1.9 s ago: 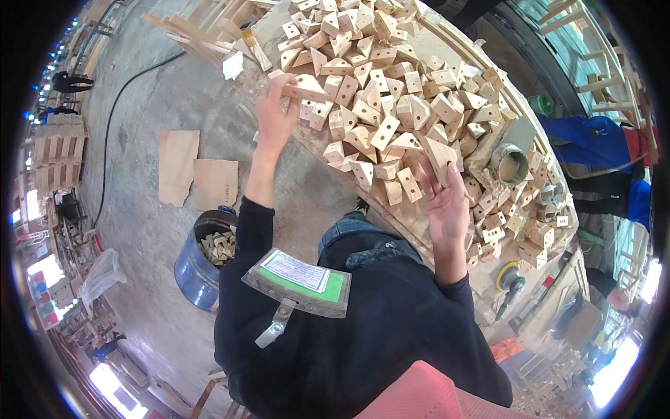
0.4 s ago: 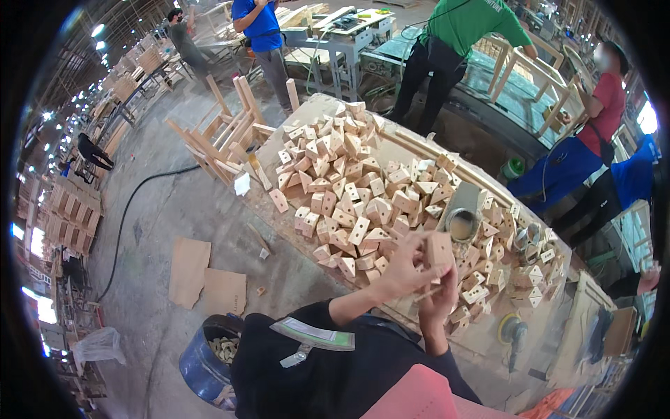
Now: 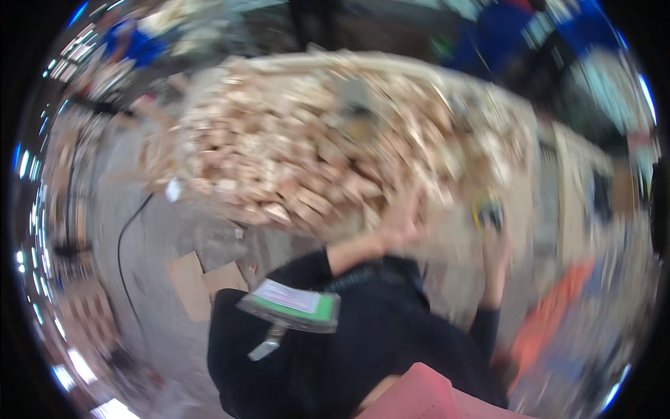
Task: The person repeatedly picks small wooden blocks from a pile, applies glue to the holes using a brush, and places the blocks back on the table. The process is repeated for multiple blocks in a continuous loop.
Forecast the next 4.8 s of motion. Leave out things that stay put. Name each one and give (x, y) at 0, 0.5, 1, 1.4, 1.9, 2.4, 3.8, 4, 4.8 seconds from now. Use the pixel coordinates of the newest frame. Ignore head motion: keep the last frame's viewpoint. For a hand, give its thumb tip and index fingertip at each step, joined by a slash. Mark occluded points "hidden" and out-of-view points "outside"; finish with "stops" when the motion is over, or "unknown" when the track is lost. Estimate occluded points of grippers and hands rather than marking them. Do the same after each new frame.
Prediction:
thin wooden glue brush: (436, 209) (503, 205) (499, 212) (510, 214) (470, 231) (375, 210) (382, 148) (384, 137) (393, 139)
orbital sander with yellow pad: (489, 213) (486, 209) (481, 230) (491, 220) (489, 206) stops
bunch of drilled wooden corner blocks: (410, 207) (460, 232) (455, 230) (459, 229) (453, 212) (341, 160) (285, 165) (274, 165) (267, 170)
left hand: (433, 228)/(423, 185) (454, 245)/(462, 216) (453, 243)/(457, 216) (461, 243)/(458, 215) (458, 234)/(446, 191) (330, 177)/(320, 139) (268, 164)/(292, 151) (256, 164)/(277, 153) (245, 163)/(269, 150)
right hand: (487, 218)/(502, 202) (480, 214)/(494, 196) (481, 230)/(488, 213) (489, 224)/(501, 208) (453, 237)/(470, 210) (349, 191)/(367, 162) (393, 153)/(385, 140) (392, 142)/(392, 140) (391, 136)/(389, 135)

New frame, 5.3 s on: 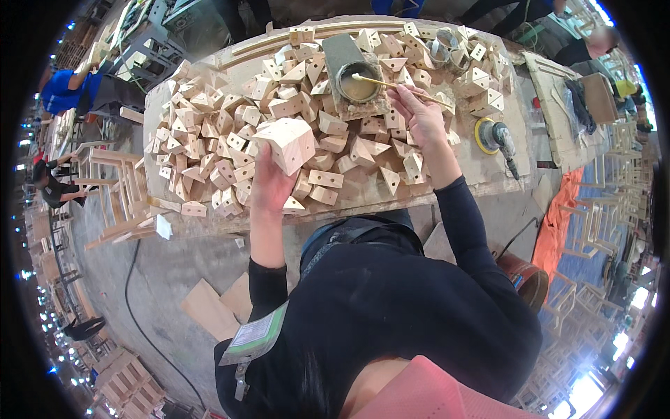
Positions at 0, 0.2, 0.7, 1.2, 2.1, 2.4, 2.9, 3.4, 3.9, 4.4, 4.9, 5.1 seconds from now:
thin wooden glue brush: (403, 90) (407, 92) (388, 111) (388, 119) (392, 142) (395, 138) (384, 163) (376, 168) (375, 141) (361, 120) (443, 115) (455, 120)
bunch of drilled wooden corner blocks: (286, 145) (290, 138) (308, 132) (307, 145) (306, 156) (309, 150) (287, 152) (281, 152) (271, 145) (264, 123) (243, 46) (260, 45)
left hand: (260, 143)/(281, 126) (265, 137)/(286, 121) (272, 134)/(308, 108) (259, 150)/(308, 119) (255, 155)/(317, 125) (286, 157)/(296, 126) (328, 160)/(253, 133) (323, 164)/(242, 134) (310, 162)/(232, 131) (292, 142)/(226, 114) (265, 39)/(238, 46) (280, 41)/(250, 44)
right hand: (405, 88)/(401, 86) (410, 87)/(405, 88) (396, 106)/(393, 109) (395, 118)/(397, 117) (400, 139)/(406, 134) (411, 134)/(418, 136) (387, 169)/(400, 166) (387, 170)/(394, 170) (377, 147)/(389, 145) (361, 131)/(368, 133) (443, 120)/(445, 117) (458, 121)/(458, 118)

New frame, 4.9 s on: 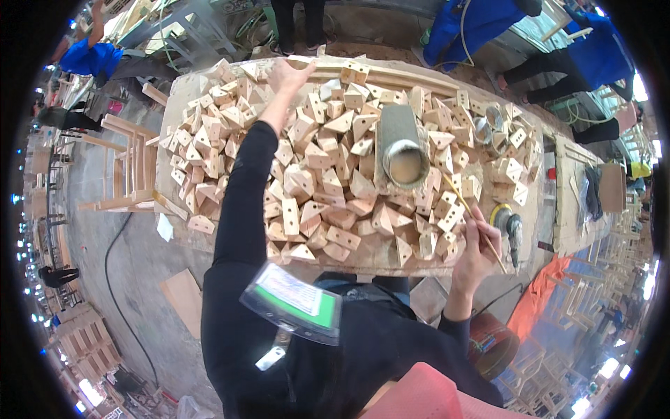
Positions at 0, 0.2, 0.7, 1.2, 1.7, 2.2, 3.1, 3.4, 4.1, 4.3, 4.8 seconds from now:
thin wooden glue brush: (474, 220) (482, 223) (436, 192) (314, 205) (351, 218) (353, 231) (389, 252) (382, 250) (459, 234) (458, 231) (463, 212)
bunch of drilled wooden corner blocks: (290, 66) (307, 68) (313, 72) stops
bunch of drilled wooden corner blocks: hidden hidden hidden (287, 215) (315, 215) (313, 215) (350, 229) (348, 225) (334, 226) (334, 223) (320, 229)
left hand: (316, 66)/(284, 62) (329, 70)/(296, 62) (317, 127)/(304, 111) (287, 222)/(277, 188) (221, 157)/(208, 158) (247, 219)/(258, 194) (339, 252)/(326, 206) (324, 235)/(334, 204) (311, 228)/(338, 208) (307, 223)/(331, 204) (295, 234)/(320, 205)
right hand: (472, 224)/(476, 223) (484, 226)/(485, 221) (445, 202)/(432, 186) (290, 218)/(292, 180) (319, 199)/(308, 186) (330, 210)/(313, 190) (364, 247)/(376, 210) (363, 250)/(372, 209) (481, 232)/(454, 191) (467, 220)/(448, 197) (466, 209)/(462, 196)

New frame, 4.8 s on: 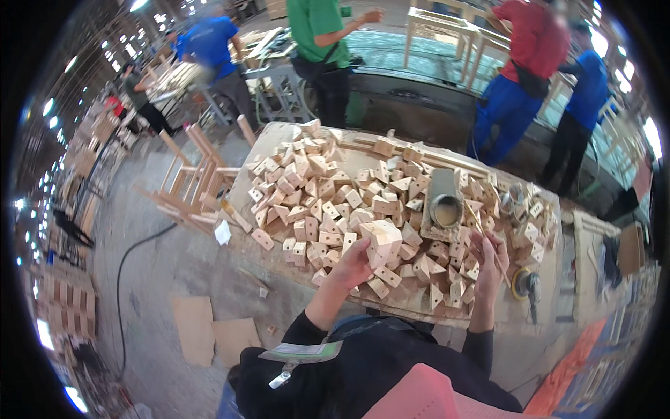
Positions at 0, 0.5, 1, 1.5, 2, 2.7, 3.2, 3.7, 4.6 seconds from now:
thin wooden glue brush: (488, 243) (487, 225) (476, 226) (473, 228) (480, 230) (464, 245) (462, 247) (466, 248) (474, 251)
bunch of drilled wooden corner blocks: (381, 242) (371, 242) (366, 243) (379, 239) (395, 232) (406, 240) (403, 242) (403, 238) (415, 233)
left hand: (364, 237)/(384, 227) (350, 234)/(372, 225) (346, 234)/(366, 223) (356, 232)/(377, 226) (377, 225)/(398, 220) (383, 229)/(416, 224) (374, 231)/(410, 224) (376, 215)/(422, 221) (411, 246)/(404, 214)
right hand: (490, 239)/(487, 232) (482, 223)/(483, 222) (467, 221)/(465, 221) (477, 223)/(472, 222) (481, 226)/(480, 228) (468, 241)/(466, 245) (467, 248)/(469, 248) (470, 247)/(475, 250) (483, 252)/(484, 256)

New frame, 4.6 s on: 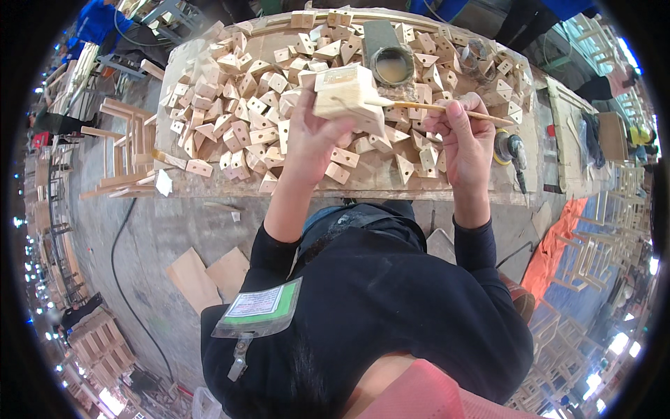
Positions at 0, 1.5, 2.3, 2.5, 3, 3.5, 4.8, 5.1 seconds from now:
thin wooden glue brush: (440, 107) (429, 116) (428, 92) (443, 90) (440, 81) (451, 89) (549, 110) (553, 134)
bunch of drilled wooden corner blocks: (349, 98) (322, 89) (277, 32) (269, 20) (280, 17) hidden hidden hidden
bunch of drilled wooden corner blocks: hidden hidden hidden hidden hidden hidden (463, 111) (505, 118)
left hand: (346, 115)/(330, 79) (346, 123)/(278, 71) (287, 38)/(261, 34) (282, 20)/(253, 22) (291, 21)/(270, 14) (302, 66)/(297, 52) (467, 119)/(452, 105) (491, 130)/(508, 112)
right hand: (453, 106)/(456, 112) (427, 120)/(438, 122) (426, 89)/(431, 95) (436, 87)/(443, 92) (426, 77)/(432, 74) (437, 84)/(438, 81) (539, 97)/(544, 100) (548, 126)/(545, 112)

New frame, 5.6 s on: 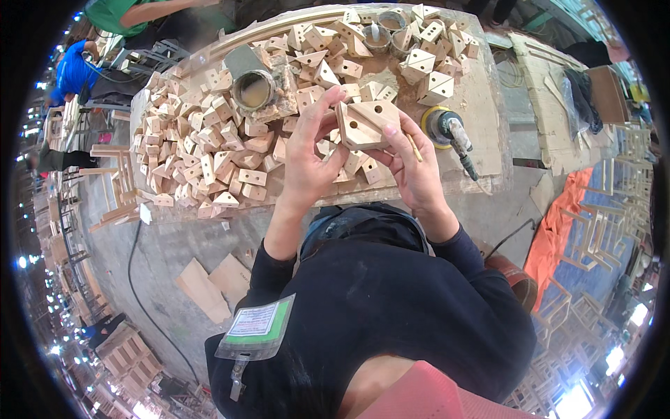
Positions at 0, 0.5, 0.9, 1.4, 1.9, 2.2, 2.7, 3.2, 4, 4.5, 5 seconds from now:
thin wooden glue brush: (408, 138) (406, 148) (394, 145) (321, 154) (281, 119) (292, 98) (295, 85) (302, 87) (261, 108) (254, 112) (262, 125)
bunch of drilled wooden corner blocks: (368, 124) (368, 131) (343, 126) (273, 149) (222, 162) (209, 154) (205, 156) (209, 153) (217, 138) (211, 145) (224, 146)
left hand: (346, 143)/(335, 89) (345, 151)/(332, 103) (333, 149)/(334, 126) (243, 157)/(268, 131) (199, 170)/(224, 143) (189, 163)/(210, 135) (187, 165)/(204, 138) (187, 163)/(207, 137) (185, 149)/(222, 119) (177, 157)/(219, 120) (184, 149)/(233, 121)
right hand: (391, 125)/(380, 108) (383, 137)/(381, 111) (355, 146)/(374, 107) (290, 156)/(297, 124) (284, 113)/(274, 108) (284, 96)/(287, 93) (279, 87)/(284, 86) (301, 83)/(301, 86) (263, 100)/(270, 104) (259, 110)/(267, 107) (269, 118)/(279, 116)

